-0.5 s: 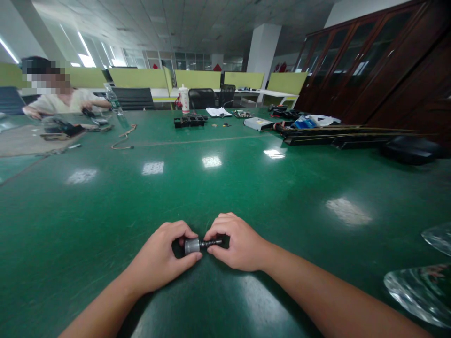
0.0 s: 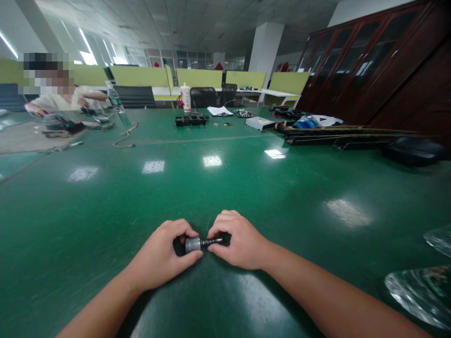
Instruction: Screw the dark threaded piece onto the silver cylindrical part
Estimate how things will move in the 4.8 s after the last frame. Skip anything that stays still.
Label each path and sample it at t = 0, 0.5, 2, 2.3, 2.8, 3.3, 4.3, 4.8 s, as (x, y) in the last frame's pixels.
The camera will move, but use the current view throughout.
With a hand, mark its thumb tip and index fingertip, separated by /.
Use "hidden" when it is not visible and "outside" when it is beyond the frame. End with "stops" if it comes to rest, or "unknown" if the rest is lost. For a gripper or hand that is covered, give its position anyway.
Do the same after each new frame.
dark threaded coil piece: (210, 241) (213, 237) (210, 240) (212, 241) (212, 242) (211, 243) (213, 238) (222, 228)
right hand: (211, 248)/(210, 243) (214, 242)/(213, 239) (209, 247)/(204, 241) (208, 249)/(204, 242) (210, 250)/(204, 244) (211, 249)/(206, 246) (212, 243)/(211, 240) (219, 233)/(218, 230)

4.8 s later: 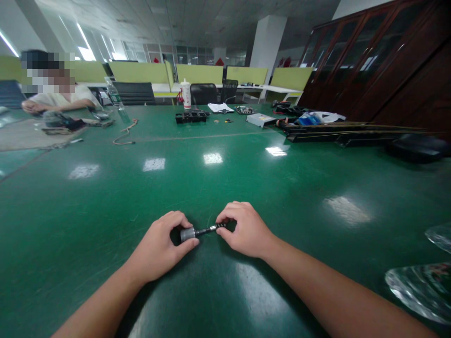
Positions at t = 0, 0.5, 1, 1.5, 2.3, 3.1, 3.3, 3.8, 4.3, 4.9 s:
silver cylindrical part with shaft: (189, 234) (190, 235) (194, 239) (197, 241) (196, 241) (195, 240) (195, 239) (192, 236) stops
dark threaded coil piece: (222, 224) (217, 227) (210, 235) (213, 237) (213, 238) (212, 237) (211, 237) (214, 232) (222, 221) (213, 229)
left hand: (195, 239)/(189, 235) (196, 241)/(190, 234) (200, 246)/(198, 237) (202, 253)/(199, 240) (202, 249)/(198, 240) (201, 249)/(197, 241) (201, 246)/(197, 240) (198, 242)/(194, 237) (196, 238)/(191, 234) (198, 242)/(195, 233)
right hand: (219, 229)/(218, 226) (215, 233)/(214, 229) (211, 240)/(206, 235) (208, 245)/(204, 239) (208, 245)/(205, 240) (211, 245)/(210, 240) (212, 243)/(211, 238) (214, 237)/(212, 235) (221, 225)/(218, 222) (216, 233)/(211, 227)

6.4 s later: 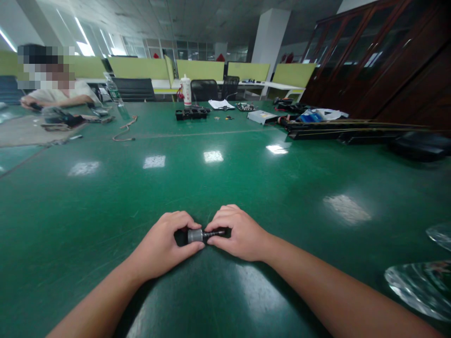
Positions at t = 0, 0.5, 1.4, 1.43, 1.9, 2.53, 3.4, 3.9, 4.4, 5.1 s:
silver cylindrical part with shaft: (196, 236) (196, 236) (192, 231) (192, 230) (190, 228) (191, 229) (195, 236) stops
dark threaded coil piece: (211, 234) (211, 234) (214, 226) (214, 226) (222, 219) (218, 223) (212, 233) stops
left hand: (202, 243)/(199, 235) (202, 245)/(198, 236) (198, 236)/(194, 231) (198, 236)/(194, 231) (197, 233)/(193, 229) (197, 236)/(194, 228) (200, 246)/(200, 234) (201, 243)/(201, 234) stops
right hand: (208, 241)/(205, 235) (210, 241)/(208, 235) (214, 231)/(211, 229) (214, 231)/(211, 228) (219, 222)/(217, 220) (215, 228)/(212, 223) (208, 242)/(202, 233) (208, 240)/(204, 234) (210, 239)/(206, 235) (212, 237)/(210, 233)

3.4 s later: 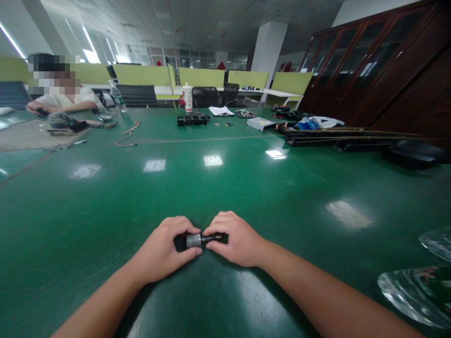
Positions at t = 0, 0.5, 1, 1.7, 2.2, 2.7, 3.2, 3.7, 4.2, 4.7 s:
dark threaded coil piece: (211, 238) (210, 237) (210, 237) (211, 236) (214, 229) (221, 223) (220, 224) (208, 235) (211, 239) (210, 239)
left hand: (199, 250)/(200, 238) (201, 248)/(200, 239) (201, 246)/(200, 238) (200, 246)/(199, 238) (197, 240)/(195, 234) (196, 240)/(194, 233) (195, 239)/(193, 233) (201, 244)/(204, 235) (201, 251)/(200, 241) (201, 247)/(199, 241)
right hand: (207, 246)/(202, 238) (207, 245)/(203, 239) (209, 243)/(205, 240) (211, 242)/(209, 238) (214, 234)/(211, 231) (220, 227)/(217, 226) (219, 228)/(215, 226) (209, 241)/(204, 233) (209, 246)/(204, 240) (210, 245)/(205, 241)

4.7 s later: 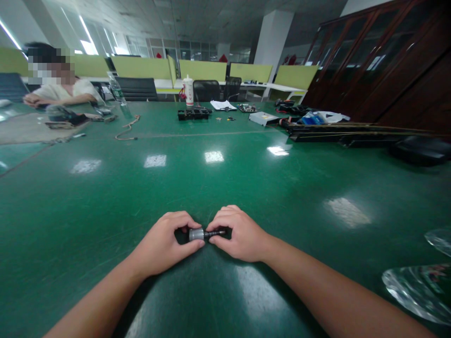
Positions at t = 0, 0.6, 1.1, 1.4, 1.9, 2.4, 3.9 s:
silver cylindrical part with shaft: (197, 235) (197, 234) (194, 232) (193, 230) (191, 226) (195, 233) (196, 233)
dark threaded coil piece: (212, 234) (213, 232) (213, 230) (214, 227) (225, 213) (210, 231) (211, 232)
left hand: (202, 242)/(201, 235) (202, 242)/(200, 235) (199, 239)/(197, 233) (198, 237)/(194, 231) (196, 232)/(191, 227) (201, 242)/(200, 232) (201, 242)/(199, 234)
right hand: (211, 239)/(207, 235) (211, 240)/(210, 236) (213, 234)/(211, 232) (214, 232)/(210, 229) (225, 218)/(220, 216) (212, 236)/(205, 228) (210, 239)/(205, 234)

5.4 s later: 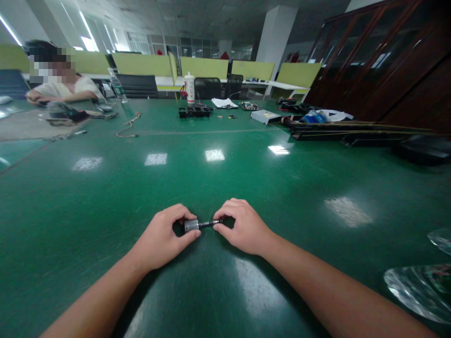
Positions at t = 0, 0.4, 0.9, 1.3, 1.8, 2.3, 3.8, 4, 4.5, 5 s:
dark threaded coil piece: (217, 222) (227, 210) (216, 219) (211, 229) (210, 231) (212, 228) (210, 231) (210, 230) (212, 223) (216, 219)
left hand: (198, 230)/(195, 226) (196, 229)/(192, 224) (198, 232)/(195, 225) (201, 234)/(202, 230) (200, 241)/(201, 231) (201, 241)/(196, 233) (200, 240)/(196, 234) (199, 239)/(196, 233) (197, 233)/(193, 228) (197, 229)/(193, 225)
right hand: (215, 226)/(215, 223) (223, 213)/(221, 212) (216, 223)/(213, 221) (214, 233)/(207, 226) (213, 236)/(204, 225) (211, 233)/(205, 229) (210, 239)/(207, 232) (211, 236)/(209, 231) (214, 228)/(211, 225) (217, 223)/(212, 220)

